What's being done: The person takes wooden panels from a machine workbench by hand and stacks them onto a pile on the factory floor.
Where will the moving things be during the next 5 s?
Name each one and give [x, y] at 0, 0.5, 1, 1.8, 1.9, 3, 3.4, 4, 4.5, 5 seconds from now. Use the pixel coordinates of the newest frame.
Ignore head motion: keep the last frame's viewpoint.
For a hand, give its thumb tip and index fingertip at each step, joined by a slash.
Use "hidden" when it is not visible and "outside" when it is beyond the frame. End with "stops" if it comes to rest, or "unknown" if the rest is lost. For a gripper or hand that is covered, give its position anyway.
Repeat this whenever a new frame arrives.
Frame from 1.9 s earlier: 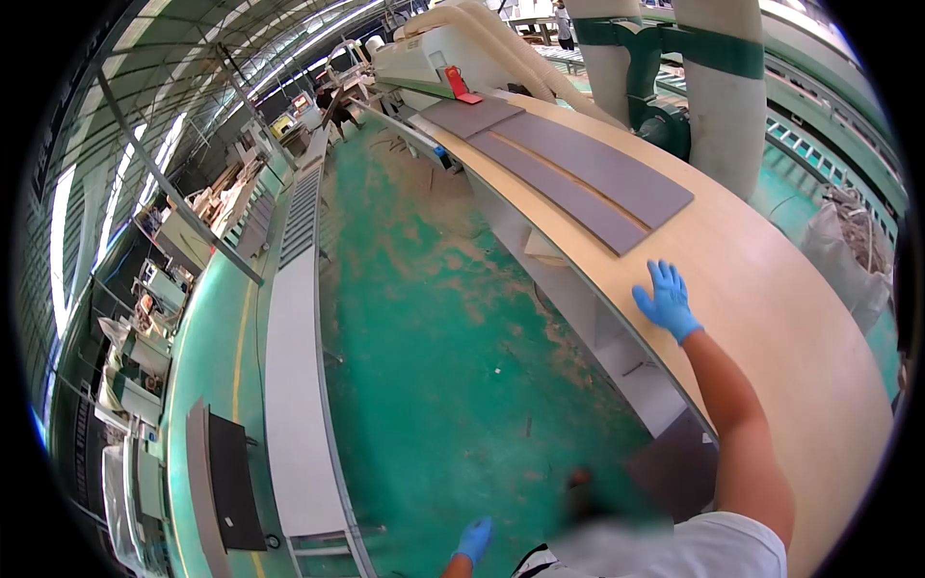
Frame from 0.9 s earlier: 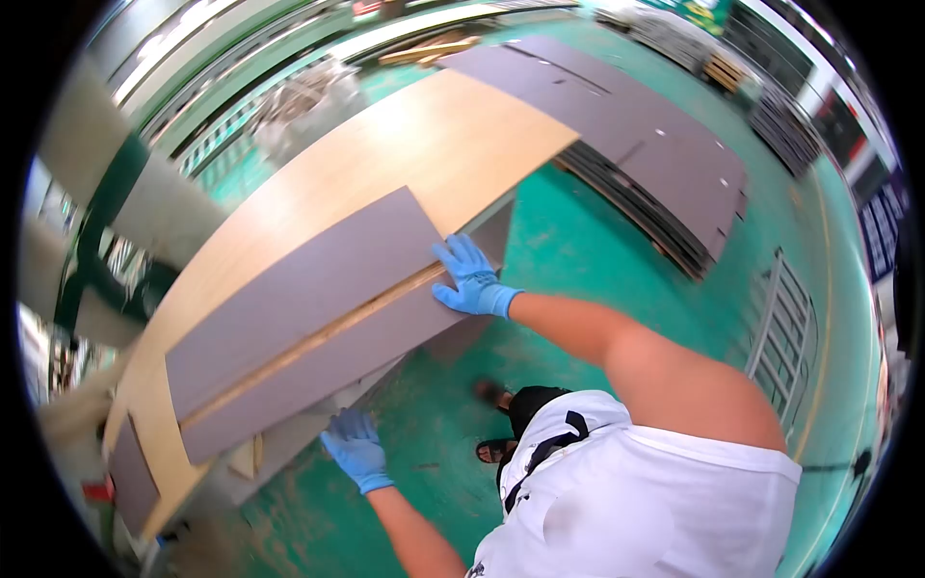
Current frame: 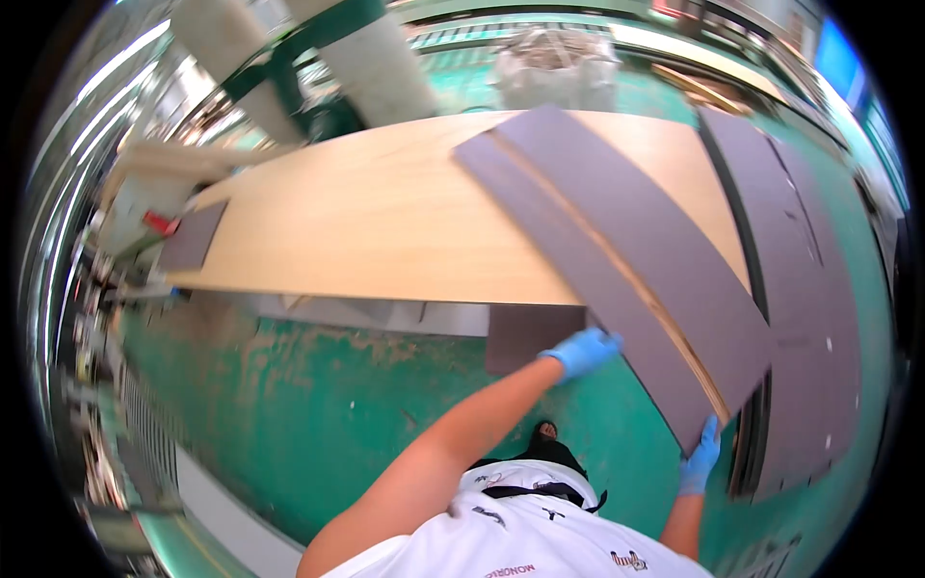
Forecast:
grey panel with long groove: [622, 253] [645, 212] [586, 163] hidden hidden [674, 216] stops
wide grey panel with corner holes: [194, 236] [194, 236] [194, 236] [173, 235] [177, 235] [302, 328] [441, 456] [767, 515] [789, 492] [800, 438]
left hand: [617, 344]/[604, 352] [436, 389]/[439, 395] [353, 413]/[361, 423] [328, 469]/[339, 470] [313, 457]/[325, 457] [261, 344]/[276, 337] [348, 450]/[375, 436] [721, 533]/[727, 523] [771, 472]/[764, 477] [780, 432]/[775, 434]
right hand: [711, 421]/[709, 411] [689, 375]/[683, 374] [517, 259]/[551, 243] [197, 259]/[195, 243] [197, 261]/[197, 246] [391, 385]/[395, 380] [573, 560]/[576, 541] outside outside [788, 518]/[780, 519]

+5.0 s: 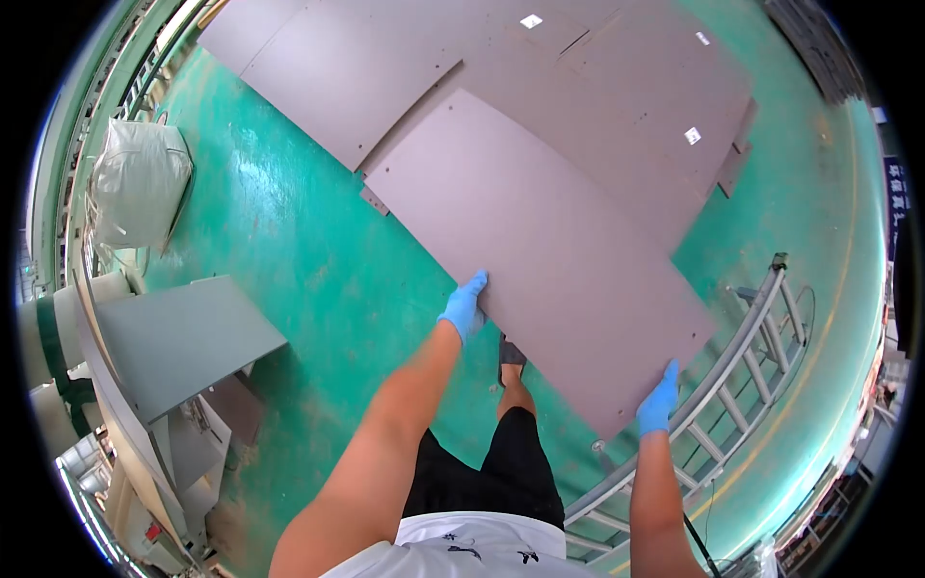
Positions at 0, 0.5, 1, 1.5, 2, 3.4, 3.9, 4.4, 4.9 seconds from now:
wide grey panel with corner holes: [535, 253] [526, 219] [528, 219] [525, 224] [537, 224] stops
long grey panel: hidden hidden hidden hidden hidden [142, 549] [142, 520] [153, 548] [172, 561]
left hand: [483, 274]/[489, 274] [481, 251]/[473, 254] [478, 253]/[470, 260] [476, 257]/[468, 265] [431, 400]/[432, 402] [295, 560]/[301, 554] [286, 554]/[290, 549] [197, 534]/[197, 524] [220, 536]/[214, 529]
right hand: [674, 363]/[664, 357] [655, 319]/[644, 328] [648, 319]/[637, 326] [641, 319]/[635, 330] [629, 326]/[633, 316] [178, 537]/[173, 530] [136, 480]/[126, 468] [161, 508]/[149, 498] [215, 559]/[203, 557]

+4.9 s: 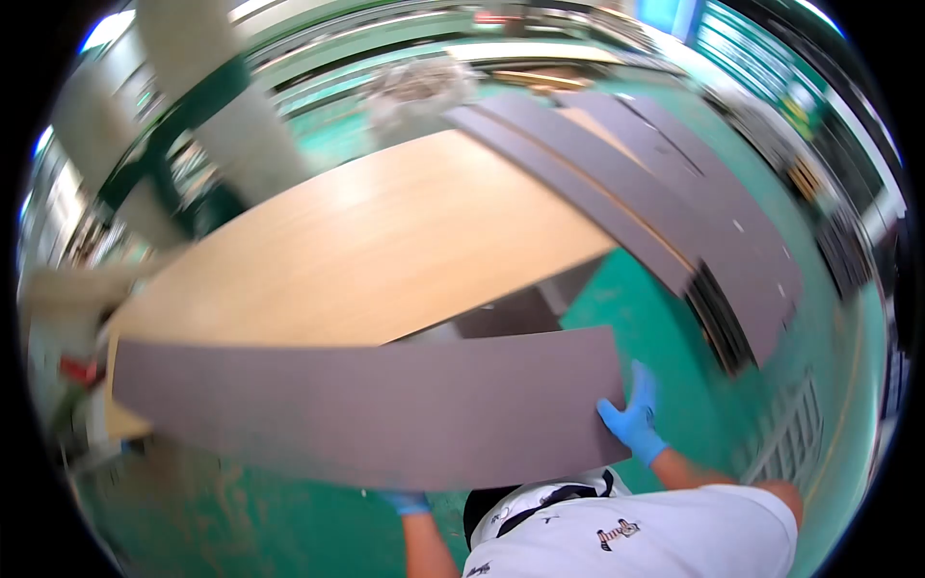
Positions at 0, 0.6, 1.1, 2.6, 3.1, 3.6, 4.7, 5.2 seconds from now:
long grey panel: [383, 412] [611, 488] [635, 517] [837, 352] hidden hidden hidden hidden
right hand: [612, 399]/[639, 365] [738, 436]/[723, 444] [770, 487]/[754, 493] [846, 483]/[836, 494] unknown

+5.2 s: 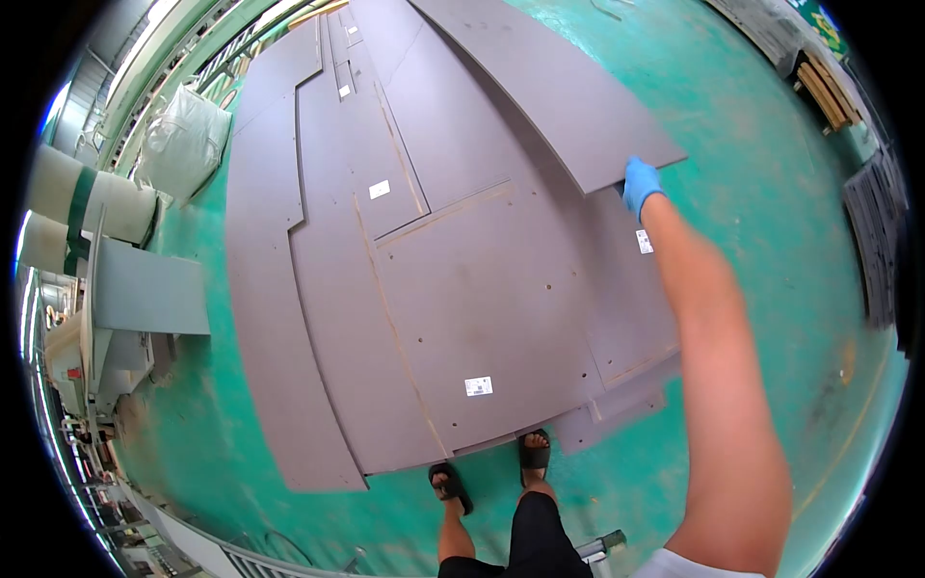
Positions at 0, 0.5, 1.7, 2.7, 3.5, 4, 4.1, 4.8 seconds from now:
long grey panel with end holes: hidden hidden [74, 359] [74, 359] [74, 348] [74, 363] [75, 362] [98, 404]

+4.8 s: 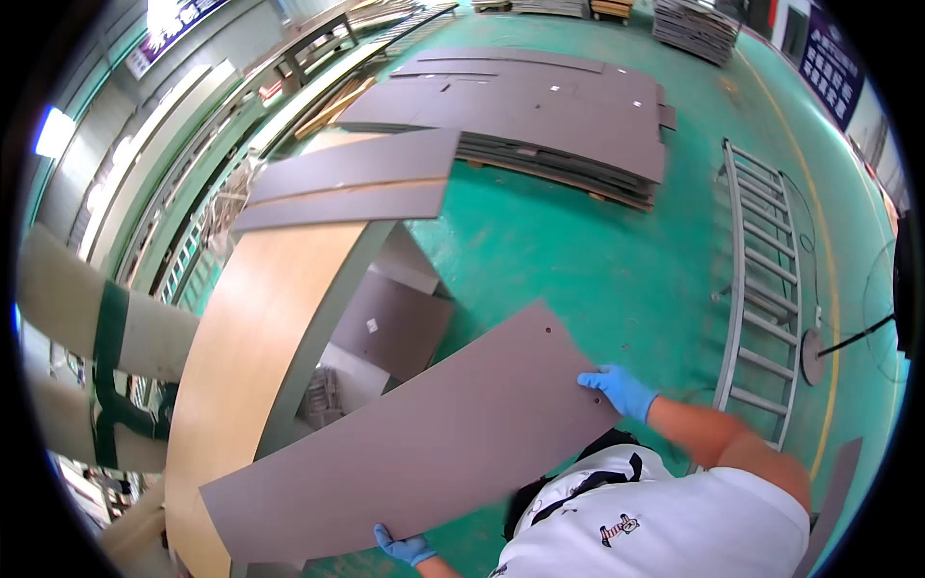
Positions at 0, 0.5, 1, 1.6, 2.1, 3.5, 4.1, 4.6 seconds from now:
long grey panel with end holes: [419, 448] [503, 278] [624, 107] [695, 125] [667, 92] [579, 83] [513, 65] [513, 65]
left hand: [387, 531]/[386, 515] [552, 346]/[524, 313] [660, 134]/[657, 129] [691, 141]/[693, 145] [658, 104]/[661, 109] [673, 175]/[677, 184] [692, 188]/[694, 198] [689, 230]/[690, 238]
right hand: [588, 366]/[583, 372] [719, 258]/[710, 275] [777, 256]/[763, 259] [806, 190]/[798, 201] [768, 138]/[762, 148] [646, 90]/[644, 97] [603, 38]/[595, 40] [693, 129]/[696, 135]

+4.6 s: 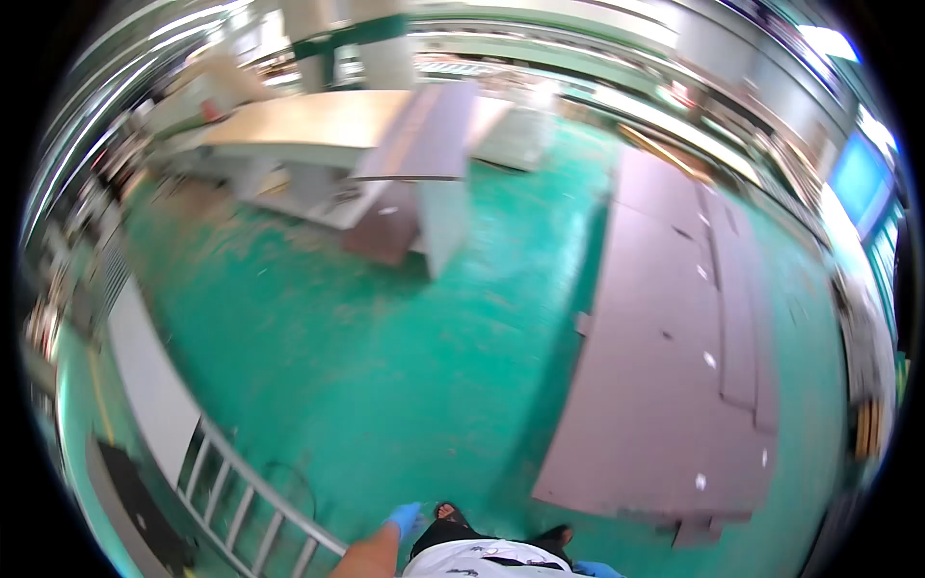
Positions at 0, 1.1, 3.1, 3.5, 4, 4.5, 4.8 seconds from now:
small narrow grey labelled panel: hidden hidden [231, 110] [234, 112] [217, 125] [189, 150] [186, 158]
left hand: [417, 502]/[418, 507] [282, 392]/[289, 400] [198, 230]/[205, 236] [195, 199]/[199, 205] [205, 139]/[211, 140] [190, 154]/[194, 156] [184, 163]/[188, 166]
right hand: [585, 557]/[578, 562] [284, 246]/[289, 250] [229, 123]/[235, 113] [238, 119]/[246, 108] [219, 131]/[229, 125] [217, 129]/[221, 121] [227, 123]/[233, 114]

